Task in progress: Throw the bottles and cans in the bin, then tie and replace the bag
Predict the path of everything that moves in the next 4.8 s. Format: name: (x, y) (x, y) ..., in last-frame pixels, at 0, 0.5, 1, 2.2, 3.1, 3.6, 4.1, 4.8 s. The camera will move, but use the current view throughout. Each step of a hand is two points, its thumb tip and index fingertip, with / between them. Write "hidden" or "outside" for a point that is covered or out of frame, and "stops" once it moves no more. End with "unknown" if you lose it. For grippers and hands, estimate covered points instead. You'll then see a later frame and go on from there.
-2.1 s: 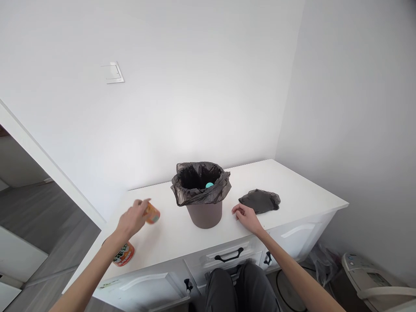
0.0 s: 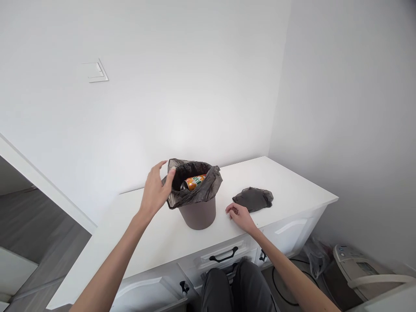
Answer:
filled dark trash bag: (194, 184) (194, 184) (194, 184) (189, 193) (183, 197) (183, 192) (185, 195) (183, 197)
left hand: (173, 172)/(167, 162) (158, 228)/(153, 220) (160, 235)/(155, 225) (162, 187)/(166, 197) (148, 183)/(145, 183) (119, 187)/(110, 184) (131, 209)/(161, 202) (147, 175)/(142, 180)
right hand: (231, 212)/(227, 213) (231, 213)/(226, 214) (229, 214)/(225, 216) (207, 184)/(209, 179) (216, 163)/(219, 158) (249, 165)/(254, 160) (238, 200)/(226, 199) (203, 156)/(206, 166)

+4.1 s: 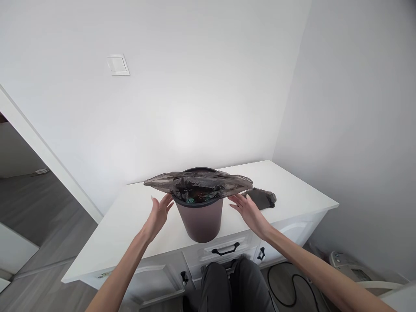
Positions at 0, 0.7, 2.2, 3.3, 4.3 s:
left hand: (152, 191)/(176, 190) (167, 163)/(163, 166) (197, 178)/(201, 181) (201, 160)/(204, 168) (187, 153)/(192, 163)
right hand: (247, 193)/(235, 192) (220, 149)/(220, 159) (203, 160)/(209, 182) (205, 172)/(200, 167) (200, 185)/(196, 179)

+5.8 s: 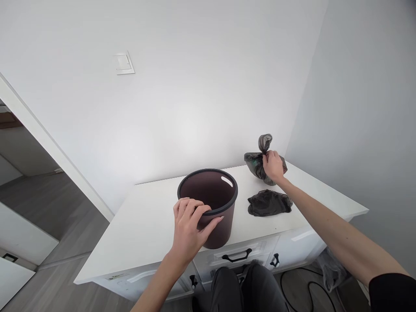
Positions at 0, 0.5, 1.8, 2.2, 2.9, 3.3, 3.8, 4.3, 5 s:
filled dark trash bag: (261, 165) (260, 174) stops
mauve plastic waste bin: (209, 208) (201, 196) (197, 196) stops
left hand: (216, 215)/(212, 212) (210, 200)/(205, 197) (173, 224)/(173, 228) stops
right hand: (267, 154)/(266, 156) (249, 176)/(249, 177) (239, 213)/(237, 212) (248, 212)/(246, 209) (264, 213)/(266, 203) stops

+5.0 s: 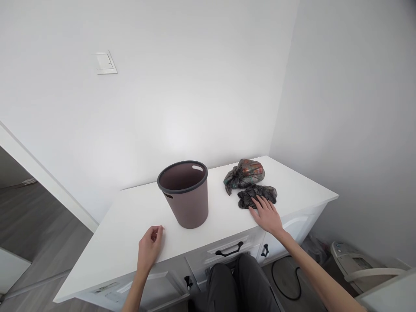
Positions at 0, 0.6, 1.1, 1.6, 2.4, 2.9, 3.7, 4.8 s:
empty dark trash bag: (257, 196) (251, 206) (215, 269) (219, 296) (218, 274) (218, 268) (206, 276) (203, 289)
left hand: (162, 228)/(163, 232) (161, 230)/(162, 235) (182, 252)/(187, 244) (194, 253)/(195, 251) (205, 260)/(191, 228) (182, 242)/(183, 255) (182, 246)/(182, 264) (186, 275)/(193, 261)
right hand: (251, 208)/(252, 199) (249, 221)/(246, 212) (233, 236)/(232, 250) (242, 250)/(224, 225) (236, 244)/(226, 251) (259, 221)/(264, 239) (208, 309)/(209, 310) (206, 251)/(189, 242)

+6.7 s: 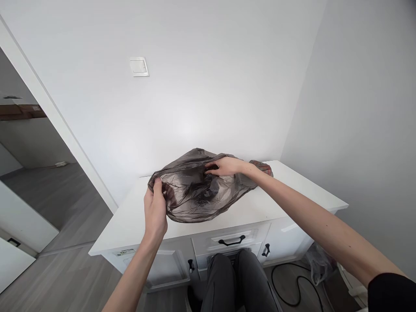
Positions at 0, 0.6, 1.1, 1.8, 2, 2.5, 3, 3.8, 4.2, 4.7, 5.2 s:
empty dark trash bag: (198, 185) (192, 183) (189, 177) (195, 170) (200, 170) (198, 173) (198, 176) (198, 178) (198, 179) (198, 180) (195, 184)
left hand: (160, 178)/(167, 182) (162, 182)/(163, 181) (171, 186)/(166, 175) (185, 170)/(176, 163) (188, 170)/(177, 166) (196, 188)/(177, 170) (195, 198)/(183, 179) (181, 213)/(172, 202) (170, 212)/(169, 211) stops
right hand: (206, 172)/(204, 171) (200, 165)/(198, 166) unknown

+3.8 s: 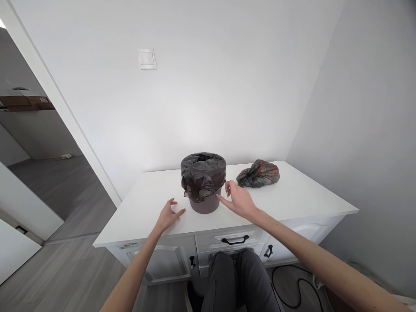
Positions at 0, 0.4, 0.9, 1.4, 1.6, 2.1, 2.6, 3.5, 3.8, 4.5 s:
filled dark trash bag: (260, 174) (260, 174) (260, 174) (260, 174) (260, 174) (260, 174) (260, 174) (257, 171) (255, 173) (237, 188)
empty dark trash bag: (203, 174) (204, 176) (204, 176) (202, 180) (203, 180) (250, 189) (300, 182) (298, 176) stops
mauve plastic waste bin: (204, 200) (204, 200) (204, 200) (204, 200) (204, 199) (245, 209) (293, 199) (293, 190) stops
left hand: (185, 208)/(176, 197) (174, 207)/(173, 206) stops
right hand: (221, 194)/(225, 188) (218, 191)/(218, 195) (217, 195)/(217, 199) (211, 197)/(209, 190) (205, 182)/(204, 173) (257, 199)/(260, 199) (308, 181)/(304, 179) (252, 190)/(249, 182) (245, 185)/(244, 178) (228, 206)/(224, 201)

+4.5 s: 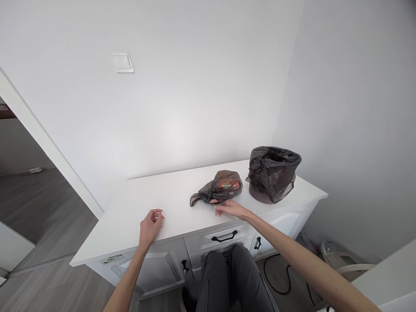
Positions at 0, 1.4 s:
filled dark trash bag: (220, 187) (207, 205)
left hand: (161, 214)/(162, 213) (204, 212)/(203, 212)
right hand: (214, 206)/(210, 202) (212, 216)/(218, 216)

